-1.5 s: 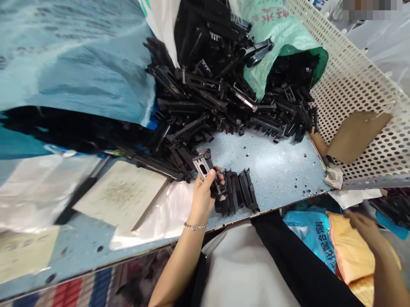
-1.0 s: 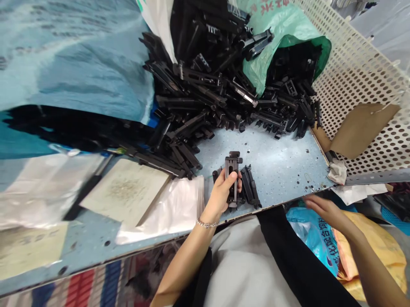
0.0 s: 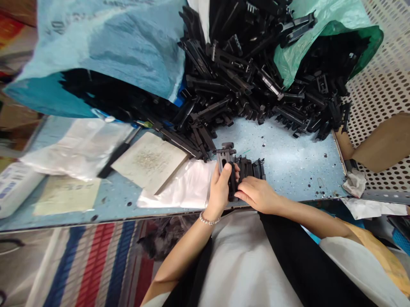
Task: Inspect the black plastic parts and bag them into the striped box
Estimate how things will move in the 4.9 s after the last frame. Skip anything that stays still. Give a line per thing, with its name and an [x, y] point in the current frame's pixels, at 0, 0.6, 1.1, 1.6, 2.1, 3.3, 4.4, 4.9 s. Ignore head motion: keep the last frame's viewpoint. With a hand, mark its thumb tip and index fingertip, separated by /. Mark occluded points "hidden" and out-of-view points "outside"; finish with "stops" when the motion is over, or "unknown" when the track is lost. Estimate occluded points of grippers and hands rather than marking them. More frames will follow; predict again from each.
black plastic folding part: hidden [302, 120] [250, 163] [236, 165] [213, 168] [225, 170] [212, 165] [251, 145]
left hand: [231, 163]/[235, 164] [227, 171]/[222, 160] [257, 161]/[252, 149] [236, 158]/[231, 147] [223, 169]/[209, 154] [200, 186]/[200, 188] [197, 185]/[197, 189] [197, 187]/[197, 189]
right hand: [234, 196]/[240, 199] [302, 110]/[297, 117] [264, 173]/[259, 164] [246, 183]/[250, 182] [261, 179]/[262, 179] [235, 184]/[231, 182] [217, 178]/[215, 180] [249, 168]/[251, 155]

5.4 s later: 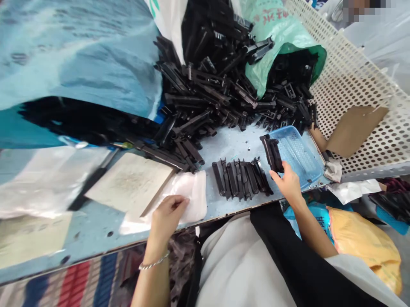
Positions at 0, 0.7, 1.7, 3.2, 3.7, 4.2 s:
black plastic folding part: [221, 178] [221, 178] [221, 178] [217, 183] [194, 169] [182, 179]
black plastic folding part: [272, 154] [297, 139] [191, 183] [144, 295] hidden hidden
blue plastic basket: [297, 158] [322, 155] [317, 154] stops
small clear plastic bag: [183, 198] [179, 200] [174, 204] outside hidden hidden
left hand: [188, 201]/[186, 202] [187, 200]/[186, 200] [165, 209]/[176, 196] [141, 281]/[149, 280] [189, 206]/[192, 204] [175, 200]/[176, 200]
right hand: [271, 171]/[277, 163] [289, 156]/[292, 151] [200, 193]/[196, 199] [221, 174]/[207, 174] [214, 167]/[210, 160] [190, 195]/[197, 195]

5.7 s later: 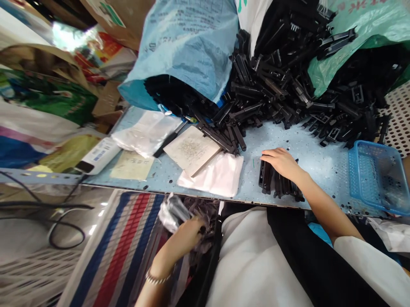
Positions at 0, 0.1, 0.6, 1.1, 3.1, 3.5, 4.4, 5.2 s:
black plastic folding part: [265, 174] [263, 171] [256, 152] [244, 153] hidden hidden hidden hidden
black plastic folding part: [281, 185] [281, 185] [281, 185] [281, 185] [281, 185] [281, 185] [284, 178] [261, 180]
small clear plastic bag: hidden hidden hidden hidden [238, 169] [243, 175] [244, 177] [249, 177]
right hand: [269, 160]/[260, 161] [271, 158]/[262, 156] [259, 165]/[255, 163] [246, 168]/[247, 171] [249, 160]/[252, 162] [244, 166]/[255, 168] [285, 185]/[283, 175] [262, 195]/[259, 187]

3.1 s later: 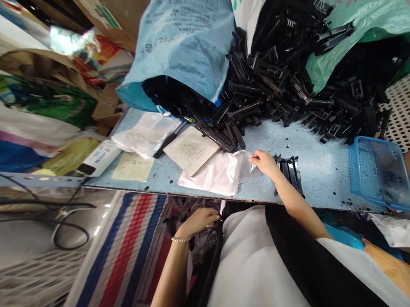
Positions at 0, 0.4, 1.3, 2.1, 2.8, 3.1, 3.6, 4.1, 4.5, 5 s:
black plastic folding part: [283, 171] [283, 171] [281, 175] [254, 177] hidden hidden hidden hidden hidden hidden
black plastic folding part: [294, 176] [294, 176] [294, 176] [294, 176] [296, 179] [294, 170] [243, 156] [243, 153] [234, 153] [237, 165]
small clear plastic bag: [238, 167] [243, 173] [244, 175] [249, 175] [201, 224] hidden hidden hidden hidden hidden
right hand: [249, 158]/[252, 161] [243, 164]/[255, 167] [285, 183]/[283, 173] [263, 192]/[260, 185] [300, 171]/[287, 170] [302, 167]/[295, 166] [243, 170]/[241, 172] [245, 165]/[241, 167] [238, 166]/[235, 168] [241, 179]/[238, 182]

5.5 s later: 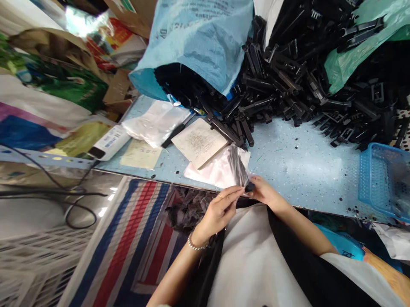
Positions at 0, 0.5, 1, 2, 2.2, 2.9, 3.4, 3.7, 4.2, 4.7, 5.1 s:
black plastic folding part: [239, 169] [190, 223] hidden hidden hidden hidden hidden hidden hidden hidden hidden
small clear plastic bag: [236, 168] [202, 215] hidden hidden hidden hidden hidden hidden hidden hidden hidden
small clear plastic bag: hidden [232, 185] [224, 175] [221, 171] stops
black plastic folding part: hidden hidden [225, 132] [224, 132] [223, 131] [280, 161] [274, 158] [276, 158] [279, 161] [285, 171] [297, 179]
black plastic folding part: hidden hidden hidden hidden hidden hidden hidden hidden hidden [311, 111] [297, 161]
left hand: [235, 201]/[244, 187] [189, 222]/[194, 217] [207, 197]/[207, 203] [188, 183]/[177, 178] [212, 157]/[213, 146] [282, 160]/[278, 159] [276, 149]/[277, 149] [282, 158]/[281, 154] unknown
right hand: [242, 181]/[243, 183] [243, 189]/[235, 186] [234, 189]/[228, 176] [231, 144]/[233, 138] [239, 138]/[237, 146] [293, 146]/[285, 161] [277, 183]/[279, 181] [276, 181]/[278, 192] [280, 185]/[282, 199] [310, 111]/[306, 114] [305, 152]/[303, 152]

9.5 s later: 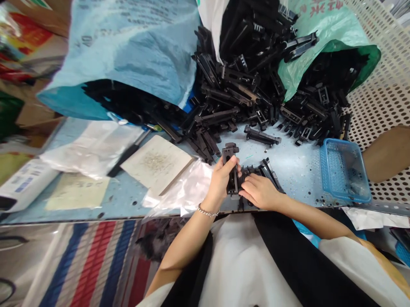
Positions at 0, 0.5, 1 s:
black plastic folding part: [231, 168] [233, 188] [240, 204]
black plastic folding part: [262, 136] [259, 136] [239, 172]
left hand: [236, 156]/[234, 162] [231, 178]/[226, 168] [245, 169]/[246, 160]
right hand: [238, 195]/[246, 196] [268, 139]/[267, 133] [260, 163]/[256, 168]

